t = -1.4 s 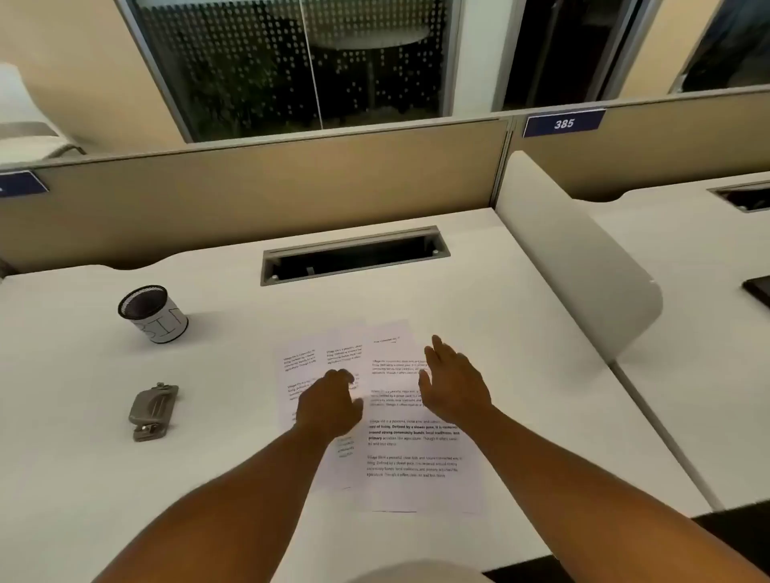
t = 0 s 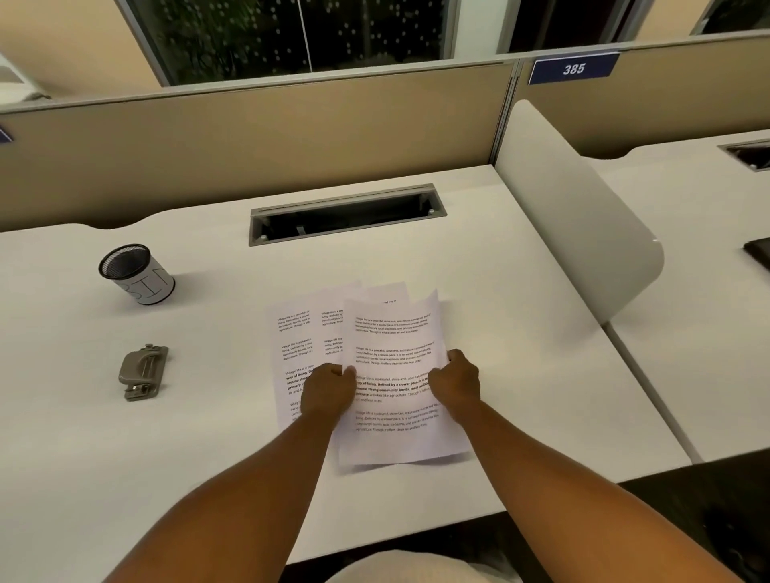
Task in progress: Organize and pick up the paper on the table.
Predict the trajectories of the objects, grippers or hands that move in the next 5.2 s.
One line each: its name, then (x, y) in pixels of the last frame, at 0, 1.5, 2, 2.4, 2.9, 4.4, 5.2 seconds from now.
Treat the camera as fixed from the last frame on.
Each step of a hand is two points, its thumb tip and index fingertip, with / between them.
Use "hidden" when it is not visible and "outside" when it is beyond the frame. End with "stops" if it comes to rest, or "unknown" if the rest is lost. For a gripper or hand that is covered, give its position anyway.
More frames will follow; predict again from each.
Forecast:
stack of printed paper sheets: (379, 377) (373, 373) (370, 369) (370, 358) (366, 336) (365, 335) (356, 317)
left hand: (351, 367)/(353, 382) (353, 379)/(304, 381) (358, 379)/(307, 376) (318, 373)/(273, 387) (320, 380)/(277, 389) (311, 329)/(316, 330) (313, 331)/(319, 326)
right hand: (437, 373)/(443, 359) (432, 365)/(440, 355) (398, 364)/(413, 353) (411, 343)/(420, 334) (406, 329)/(418, 319) (409, 317)/(417, 311) (392, 292)/(394, 288)

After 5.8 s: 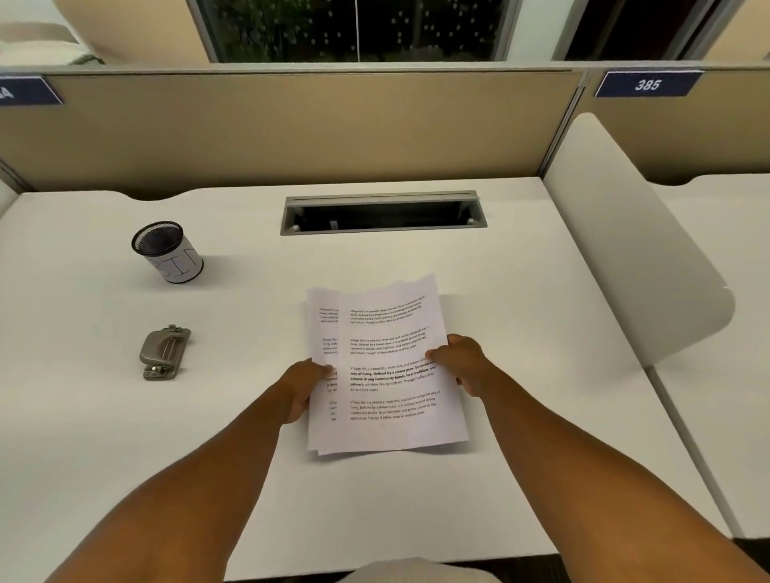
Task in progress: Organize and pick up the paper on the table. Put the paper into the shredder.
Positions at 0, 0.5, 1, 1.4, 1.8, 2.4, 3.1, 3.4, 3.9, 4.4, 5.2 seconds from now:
stack of printed paper sheets: (385, 367) (383, 334) (376, 244) (380, 291) (383, 283) (380, 288) (391, 265) (411, 242) (393, 241) (374, 274) (385, 297)
left hand: (332, 369)/(336, 365) (356, 336)/(354, 329) (359, 261)/(352, 246) (358, 288)/(350, 271) (356, 286)/(351, 269) (352, 295)/(348, 278) (341, 280)/(335, 273) (331, 277)/(318, 268) (348, 277)/(339, 258) (318, 281)/(310, 264) (326, 299)/(319, 286)
right hand: (427, 354)/(430, 349) (413, 329)/(417, 315) (404, 250)/(419, 237) (409, 292)/(419, 278) (409, 298)/(420, 280) (409, 299)/(420, 277) (425, 280)/(430, 266) (433, 273)/(440, 252) (413, 284)/(424, 260) (449, 305)/(460, 294) (449, 312)/(458, 295)

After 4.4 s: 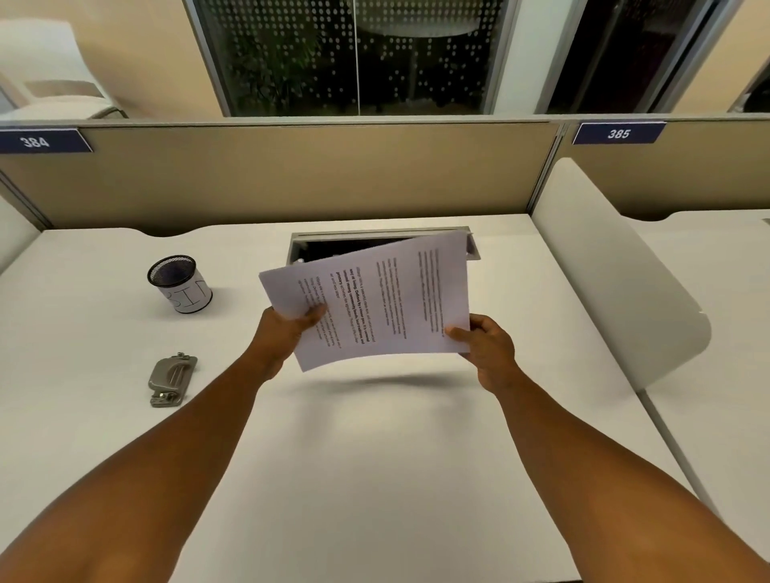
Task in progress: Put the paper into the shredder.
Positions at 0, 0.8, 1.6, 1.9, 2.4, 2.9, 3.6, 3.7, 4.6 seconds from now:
stack of printed paper sheets: (375, 302) (385, 324) (389, 327) (392, 307) (372, 290) (368, 289) (389, 310) (388, 306) (413, 270)
left hand: (323, 308)/(317, 293) (330, 326)/(324, 313) (319, 315)/(313, 309) (312, 312)/(298, 307) (341, 303)/(332, 295) (337, 286)/(334, 276) (361, 312)/(360, 298) (360, 309)/(359, 296) (342, 303)/(332, 301)
right hand: (446, 330)/(456, 320) (447, 337)/(454, 321) (452, 321)/(454, 313) (453, 318)/(456, 309) (423, 329)/(427, 312) (429, 341)/(435, 327) (426, 334)/(429, 319) (426, 332)/(429, 317) (437, 307)/(440, 292)

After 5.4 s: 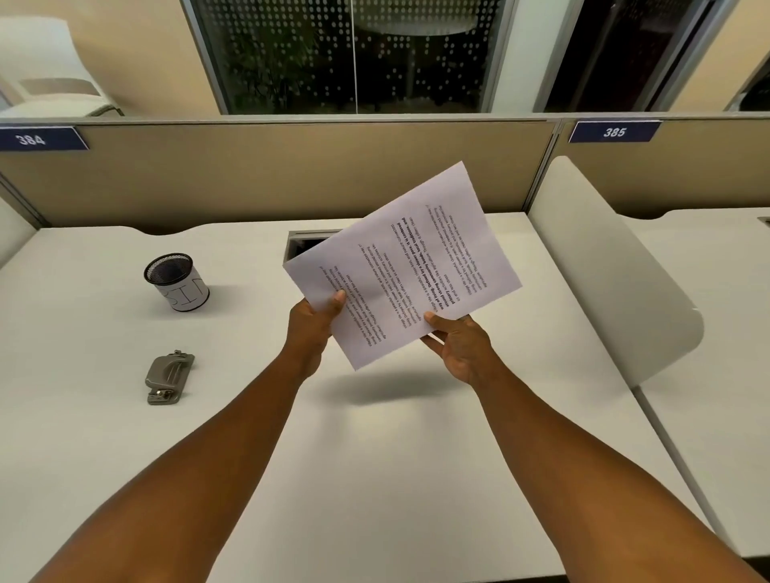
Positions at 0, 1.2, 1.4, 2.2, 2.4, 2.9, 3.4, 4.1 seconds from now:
stack of printed paper sheets: (403, 267) (393, 326) (393, 322) (385, 325) (384, 315) (385, 283) (370, 272) (378, 317)
left hand: (344, 295)/(342, 287) (326, 323)/(327, 311) (323, 318)/(325, 307) (309, 301)/(305, 293) (303, 304)/(289, 296) (313, 298)/(307, 295) (342, 286)/(338, 275) (347, 301)/(349, 297)
right hand: (424, 318)/(433, 298) (447, 348)/(454, 335) (448, 341)/(455, 329) (451, 327)/(453, 318) (449, 320)/(449, 312) (442, 321)/(446, 307) (420, 338)/(424, 317) (433, 334)/(439, 324)

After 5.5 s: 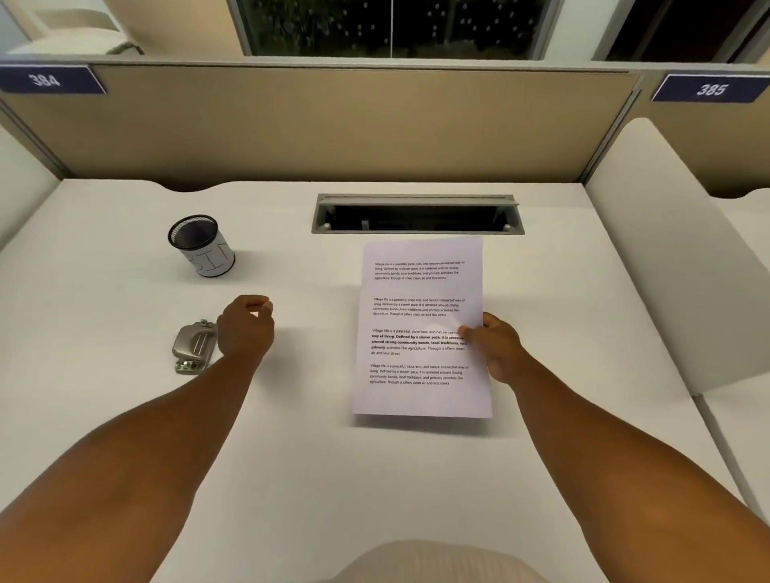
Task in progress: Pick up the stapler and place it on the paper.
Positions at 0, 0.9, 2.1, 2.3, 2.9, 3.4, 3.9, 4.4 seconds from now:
stack of printed paper sheets: (422, 326) (393, 325) (417, 327) (421, 329) (436, 339) (440, 337) (440, 331) (433, 340)
gray metal hole punch: (194, 346) (196, 343) (313, 330) (336, 329) (363, 337) (368, 332) stops
left hand: (266, 305)/(269, 302) (176, 334)/(186, 354) (298, 318)/(301, 332) (322, 316)/(322, 331) (346, 322)/(351, 342) (355, 328)/(348, 321) (363, 322)/(361, 335) (367, 321)/(363, 330)
right hand: (458, 331)/(458, 320) (428, 330)/(427, 317) (454, 337)/(454, 323) (460, 341)/(460, 327) (476, 347)/(477, 334) (478, 344)/(478, 331) (479, 341)/(480, 330) (470, 347)/(470, 335)

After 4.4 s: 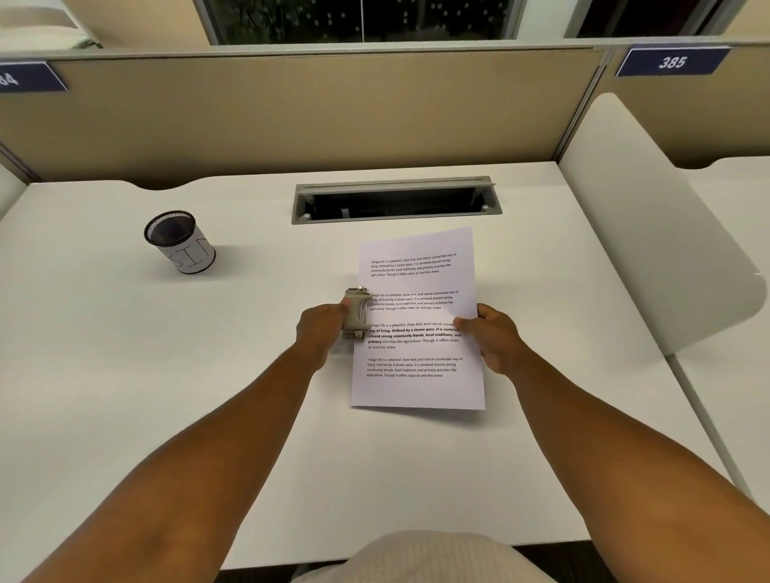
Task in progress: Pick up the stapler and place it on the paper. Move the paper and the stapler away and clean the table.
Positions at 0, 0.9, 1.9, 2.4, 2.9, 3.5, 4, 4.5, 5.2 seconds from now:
gray metal hole punch: (355, 313) (364, 325) (367, 324) stops
left hand: (351, 305)/(348, 314) (355, 307)/(354, 330) (360, 308)/(356, 327) (360, 311)/(356, 327) (361, 313)/(359, 320) (361, 296)/(349, 295) (367, 277)/(358, 272) (364, 282)/(357, 277) (358, 289)/(349, 274)
right hand: (453, 324)/(453, 312) (459, 326)/(458, 313) (461, 326)/(461, 317) (461, 325)/(458, 313) (456, 318)/(478, 308) (440, 314)/(458, 300) (428, 323)/(439, 304) stops

